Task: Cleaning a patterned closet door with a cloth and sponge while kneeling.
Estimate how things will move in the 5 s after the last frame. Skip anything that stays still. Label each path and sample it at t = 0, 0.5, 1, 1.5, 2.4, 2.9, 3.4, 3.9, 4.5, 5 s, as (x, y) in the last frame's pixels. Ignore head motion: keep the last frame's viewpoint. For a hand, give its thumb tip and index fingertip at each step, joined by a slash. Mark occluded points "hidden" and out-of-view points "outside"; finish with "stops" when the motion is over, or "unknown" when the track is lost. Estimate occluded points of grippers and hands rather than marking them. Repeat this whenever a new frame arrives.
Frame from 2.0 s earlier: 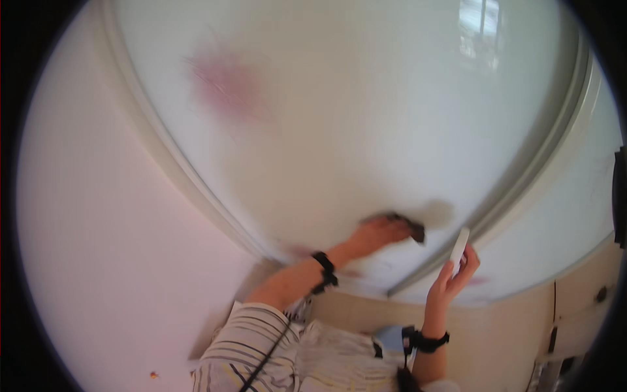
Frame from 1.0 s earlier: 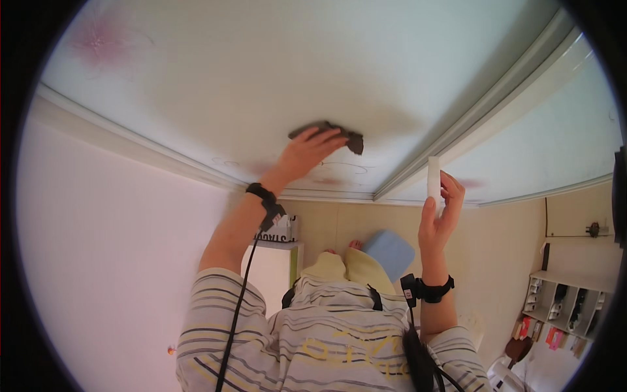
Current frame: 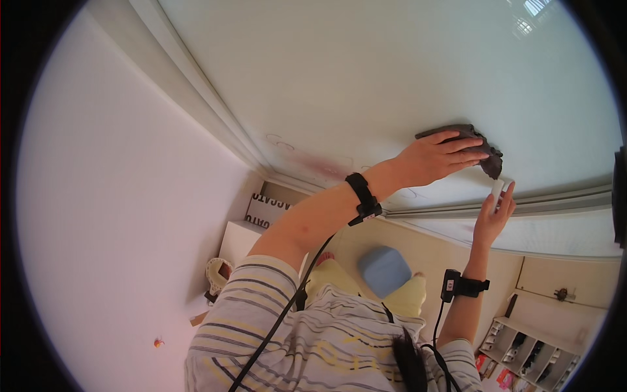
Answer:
dark gray cleaning cloth: (464, 145) (471, 145) (448, 134) (456, 181) (508, 192) (449, 168) (523, 165) (523, 163) (456, 166) (456, 162)
white sponge: (497, 193) (504, 191) (492, 191) (471, 211) (462, 268) (460, 267) (454, 252) (442, 244) (504, 223) (534, 162)
left hand: (454, 163)/(476, 159) (461, 159)/(486, 158) (444, 154)/(465, 153) (450, 191)/(461, 187) (511, 201)/(532, 206) (453, 177)/(470, 175) (510, 171)/(534, 178) (515, 170)/(538, 172) (447, 174)/(471, 177) (448, 173)/(471, 175)
right hand: (491, 196)/(512, 182) (494, 189)/(519, 180) (483, 196)/(509, 179) (459, 219)/(474, 211) (456, 270)/(468, 269) (456, 269)/(465, 265) (450, 256)/(459, 251) (438, 248)/(446, 242) (498, 221)/(513, 226) (528, 172)/(541, 165)

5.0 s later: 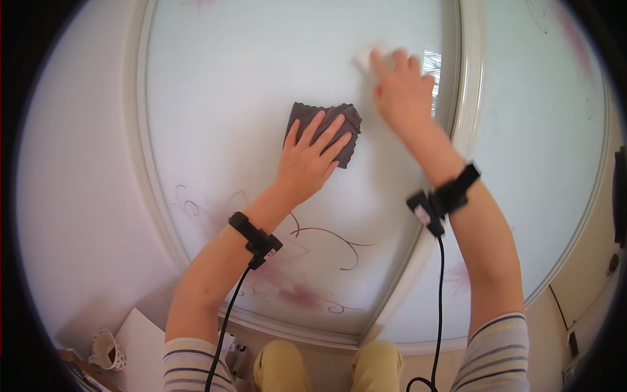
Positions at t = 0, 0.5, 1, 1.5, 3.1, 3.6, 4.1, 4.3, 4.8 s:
white sponge: (374, 63) (347, 93) (360, 54) (389, 17) (382, 41) (399, 19) (396, 10) (336, 70) (360, 109)
right hand: (391, 83)/(380, 58) (365, 102)/(348, 78) (376, 70)/(360, 46) (392, 38)/(383, 12) (385, 67)/(380, 41) (403, 36)/(399, 11) (395, 26)/(394, 1) (350, 90)/(333, 62) (375, 127)/(363, 96)

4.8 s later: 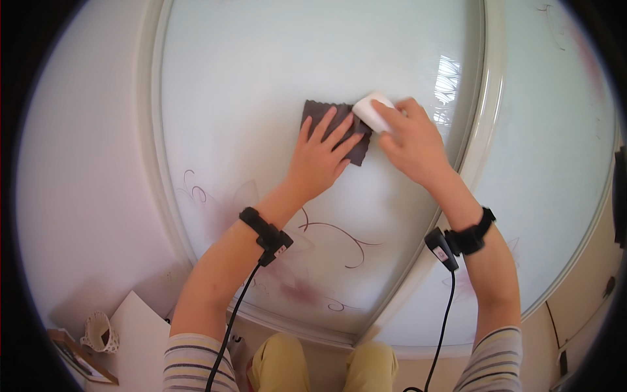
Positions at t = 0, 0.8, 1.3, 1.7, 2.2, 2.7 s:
dark gray cleaning cloth: (336, 129) (375, 182) (329, 180) (199, 128) (195, 192) (184, 185)
white sponge: (376, 113) (433, 177) (400, 159) (412, 154) (421, 159) (428, 165)
left hand: (343, 160)/(359, 134) (379, 205)/(391, 194) (351, 202)/(354, 176) (221, 130)/(206, 115) (202, 201)/(194, 190) (194, 192)/(183, 183)
right hand: (389, 132)/(380, 100) (443, 182)/(436, 163) (405, 182)/(393, 151) (420, 176)/(401, 146) (426, 177)/(413, 150) (431, 183)/(423, 157)

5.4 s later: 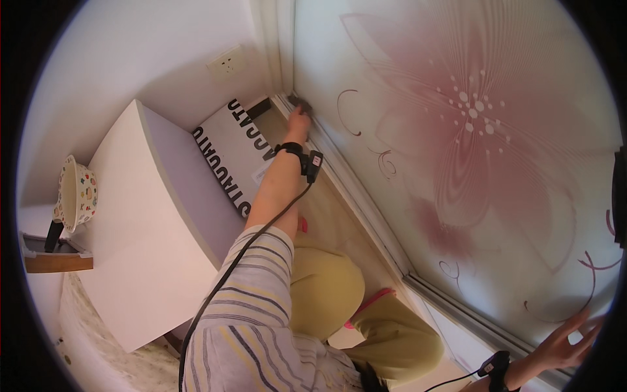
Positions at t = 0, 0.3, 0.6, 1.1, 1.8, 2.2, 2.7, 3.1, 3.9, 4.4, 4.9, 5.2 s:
dark gray cleaning cloth: (300, 105) (353, 174) (348, 174) (303, 120) (416, 107) (386, 193) (418, 216) (395, 229) (378, 223) (413, 278) (521, 331) (457, 301)
white sponge: hidden (586, 328) (563, 304) (467, 275) (466, 271) (439, 268) (405, 252) (405, 270) (397, 274) (410, 310) (473, 348) (470, 346)
left hand: (305, 113)/(299, 104) (359, 171)/(353, 165) (348, 175)/(344, 167) (304, 137)/(300, 121) (415, 138)/(410, 103) (392, 165)/(389, 159) (435, 223)/(435, 202) (403, 240)/(399, 215) (388, 227)/(383, 220) (417, 269)/(420, 272) (496, 334)/(510, 341) (444, 300)/(455, 306)

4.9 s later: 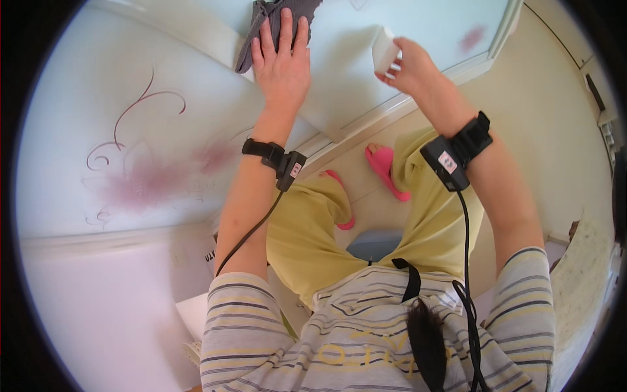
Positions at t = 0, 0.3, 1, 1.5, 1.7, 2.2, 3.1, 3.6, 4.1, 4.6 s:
dark gray cleaning cloth: (277, 22) (349, 84) outside outside outside hidden outside (312, 80) (275, 35) outside
white sponge: (385, 51) (386, 57) (404, 52) (397, 28) (399, 15) (377, 13) (369, 21) (350, 31) stops
left hand: (307, 48)/(305, 20) (346, 102)/(356, 84) outside outside outside unknown
right hand: (392, 38)/(387, 45) (394, 46)/(391, 49) (408, 47)/(415, 50) (395, 37)/(407, 24) (391, 35)/(408, 6) (374, 42)/outside (369, 52)/(370, 8) (362, 60)/(350, 18) (364, 59)/(355, 19) (362, 58)/(356, 17)

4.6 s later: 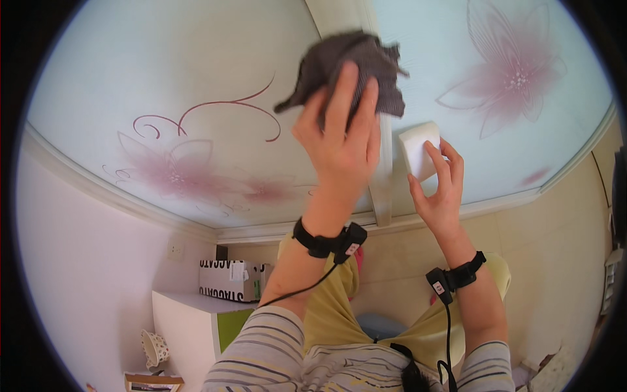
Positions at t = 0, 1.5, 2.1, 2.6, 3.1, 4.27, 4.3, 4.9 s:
dark gray cleaning cloth: (345, 73) (354, 73) (324, 123) (335, 148) (222, 51) (285, 134) (282, 134) (236, 81)
white sponge: (420, 150) (426, 149) (425, 149) (423, 149) (422, 150) (405, 154) stops
left hand: (369, 116)/(372, 90) (366, 93)/(371, 80) (317, 149)/(322, 136) (321, 165)/(335, 146) (234, 75)/(233, 43) (274, 145)/(276, 125) (284, 152)/(289, 134) (255, 96)/(238, 69)
right hand: (417, 176)/(428, 143) (419, 173)/(434, 141) (418, 173)/(434, 141) (416, 172)/(432, 142) (416, 173)/(430, 144) (403, 181)/(411, 146) (402, 182)/(410, 146) (402, 180)/(404, 145)

